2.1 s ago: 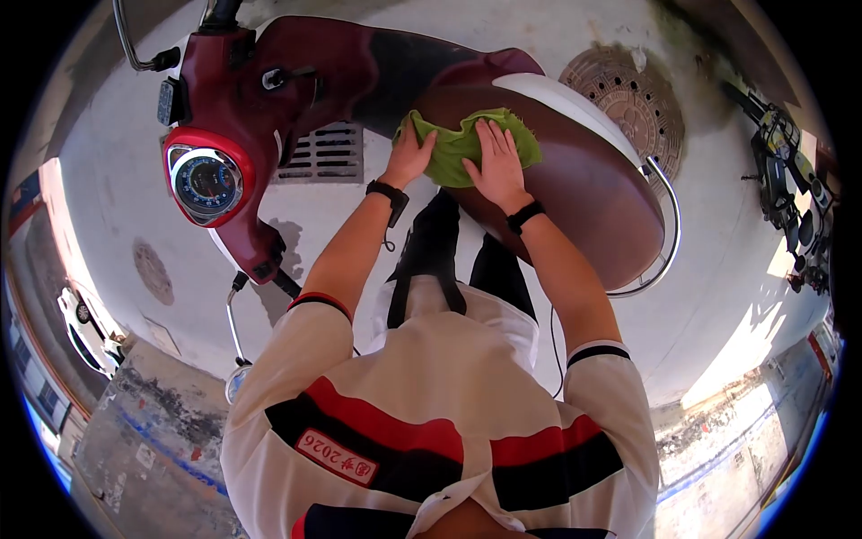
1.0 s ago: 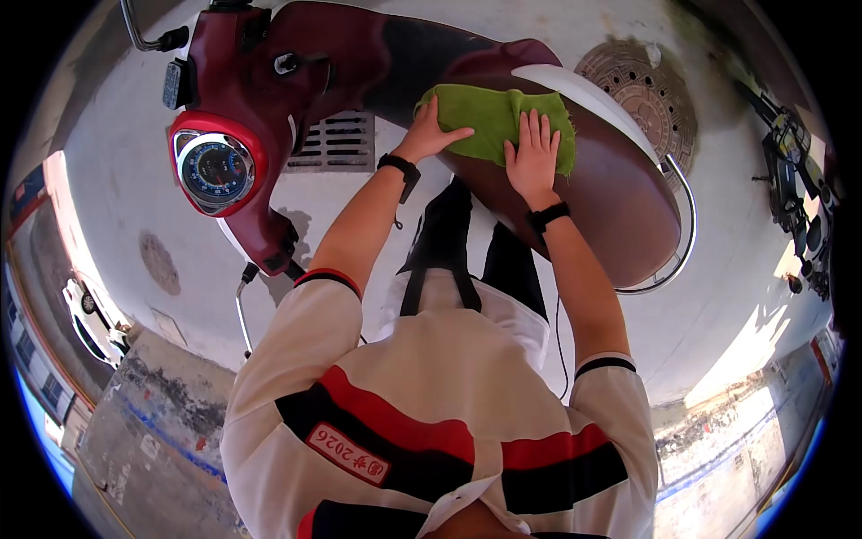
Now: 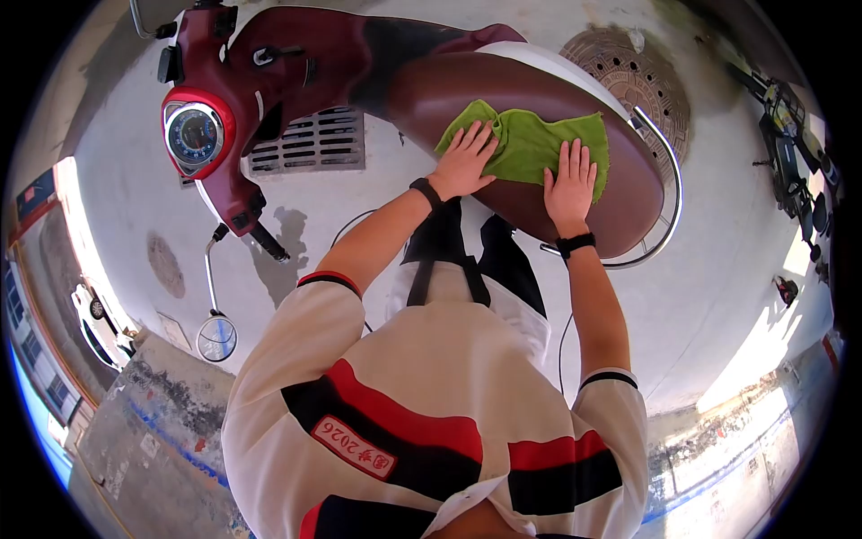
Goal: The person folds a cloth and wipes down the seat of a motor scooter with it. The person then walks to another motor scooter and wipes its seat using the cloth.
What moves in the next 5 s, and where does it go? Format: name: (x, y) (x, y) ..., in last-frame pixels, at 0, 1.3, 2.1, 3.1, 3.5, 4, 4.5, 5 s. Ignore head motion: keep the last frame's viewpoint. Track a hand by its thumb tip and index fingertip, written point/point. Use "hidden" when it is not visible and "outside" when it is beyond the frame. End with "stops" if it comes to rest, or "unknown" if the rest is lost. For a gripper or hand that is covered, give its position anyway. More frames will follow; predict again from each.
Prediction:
green cloth: (525, 146) (427, 95) (481, 147) (524, 201) (484, 162) (450, 122) (441, 111) (431, 106)
right hand: (549, 168)/(566, 141) (429, 123)/(425, 90) (496, 182)/(499, 148) (537, 225)/(555, 198) (492, 176)/(500, 141) (457, 131)/(463, 92) (444, 123)/(445, 86) (443, 130)/(432, 95)

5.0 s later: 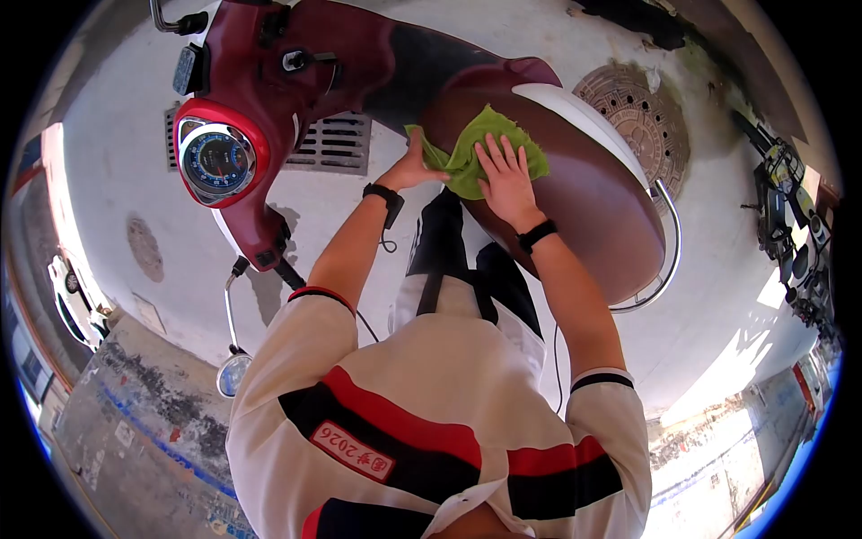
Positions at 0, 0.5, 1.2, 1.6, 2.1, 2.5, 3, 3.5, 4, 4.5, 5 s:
green cloth: (471, 151) (547, 200) (582, 283) (575, 282) (584, 296) (653, 336) (702, 369) (742, 351) (766, 333) (794, 323) (799, 304)
left hand: (449, 178)/(419, 126) (498, 213)/(492, 164) (553, 274)/(558, 247) (550, 265)/(561, 247) (572, 269)/(577, 258) (645, 321)/(646, 314) (710, 358)/(714, 357) (753, 334)/(755, 332) (776, 323)/(779, 321) (802, 317)/(805, 316) (807, 292)/(808, 288)
right hand: (482, 180)/(479, 145) (570, 225)/(588, 195) (600, 302)/(608, 293) (600, 297)/(606, 289) (615, 314)/(620, 305) (662, 350)/(669, 348) (694, 379)/(699, 378) (732, 367)/(734, 367) (760, 346)/(763, 342) (786, 331)/(788, 327) (795, 315)/(796, 313)

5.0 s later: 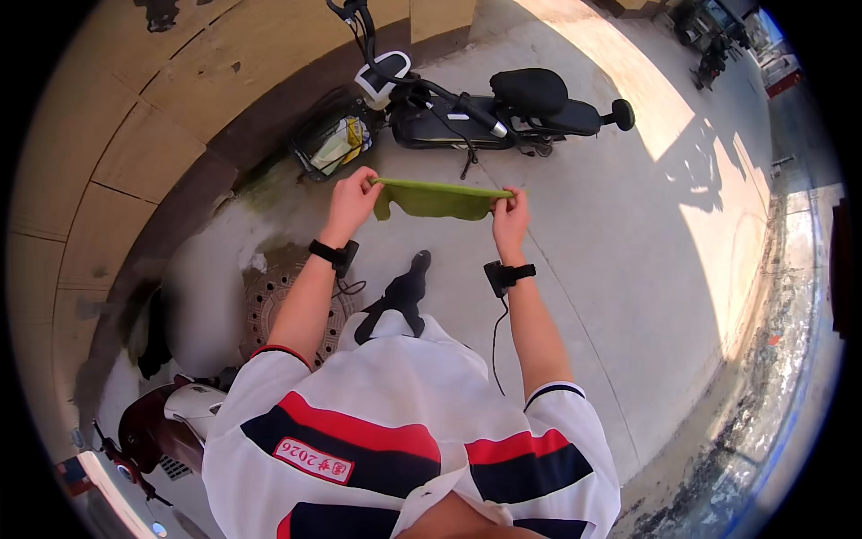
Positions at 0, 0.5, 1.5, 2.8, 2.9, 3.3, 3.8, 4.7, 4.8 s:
green cloth: (439, 199) (451, 115) (481, 124) (616, 104) (639, 113) (697, 153) (717, 133) (718, 89) (716, 84)
left hand: (379, 186)/(374, 179) (410, 110)/(408, 96) (473, 125)/(459, 105) (600, 89)/(599, 83) (625, 93)/(624, 88) (686, 122)/(684, 119) (703, 109)/(700, 108) (707, 70)/(707, 68) (704, 64)/(704, 63)
right hand: (501, 196)/(503, 187) (480, 125)/(491, 110) (496, 127)/(493, 115) (635, 118)/(636, 116) (656, 129)/(658, 128) (709, 176)/(709, 177) (735, 156)/(732, 154) (728, 103)/(726, 103) (726, 97)/(724, 98)

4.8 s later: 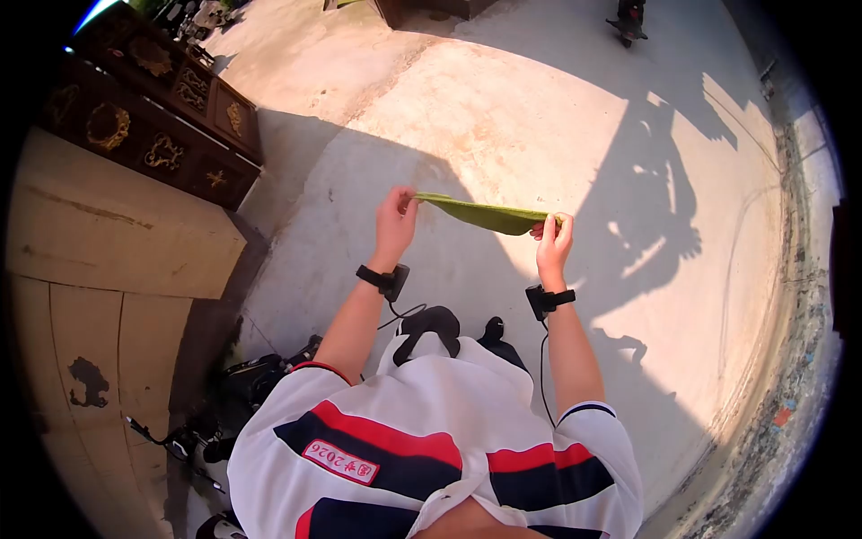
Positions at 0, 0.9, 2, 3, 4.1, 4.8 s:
green cloth: (488, 216) (474, 36) outside outside outside outside
left hand: (414, 199)/(412, 195) (423, 33)/(424, 30) outside outside outside outside
right hand: (549, 215)/(548, 217) (519, 34)/(520, 37) outside outside outside outside

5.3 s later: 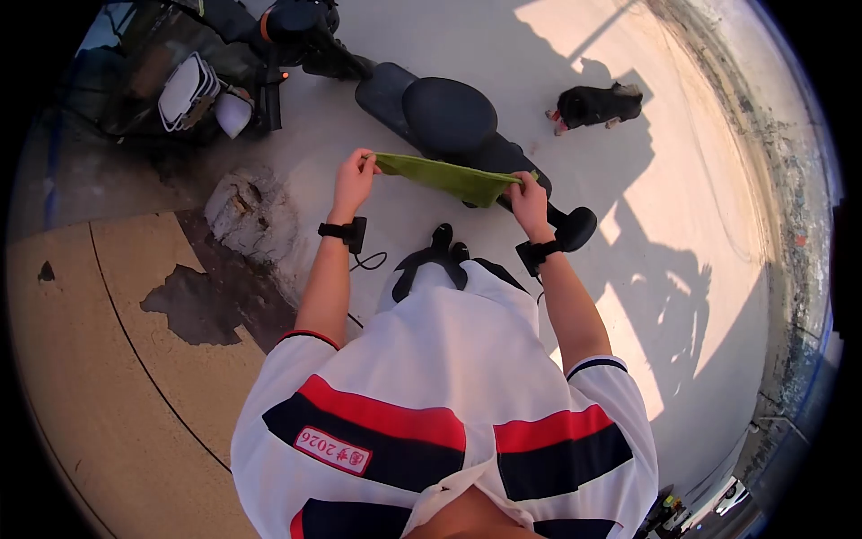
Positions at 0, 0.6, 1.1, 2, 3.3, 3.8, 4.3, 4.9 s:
green cloth: (448, 178) (333, 195) (247, 143) (246, 82) (267, 85) (274, 75) (274, 86) (265, 105)
left hand: (373, 157)/(374, 156) (260, 194)/(261, 192) (199, 162)/(196, 153) (218, 94)/(213, 75) (261, 94)/(271, 64) (266, 88)/(279, 48) (272, 75)/(286, 57) (256, 85)/(266, 81)
right hand: (514, 183)/(513, 176) (404, 165)/(403, 158) (303, 128)/(307, 116) (264, 87)/(267, 61) (265, 109)/(282, 92) (269, 102)/(290, 86) (269, 106)/(292, 84) (272, 150)/(272, 160)

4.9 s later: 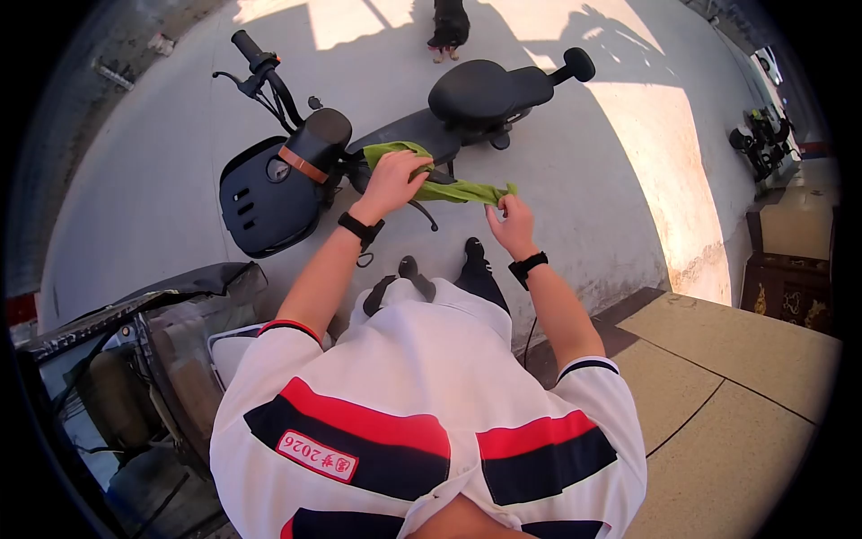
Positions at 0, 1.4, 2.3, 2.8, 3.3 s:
green cloth: (442, 187) (419, 178) (420, 183) (460, 177) (564, 175)
left hand: (426, 175)/(429, 162) (396, 159)/(388, 139) (402, 185)/(405, 153) (431, 167)/(432, 150) (555, 155)/(548, 143)
right hand: (487, 207)/(501, 208) (440, 192)/(443, 169) (448, 193)/(452, 178) (488, 182)/(488, 168) (581, 180)/(586, 167)

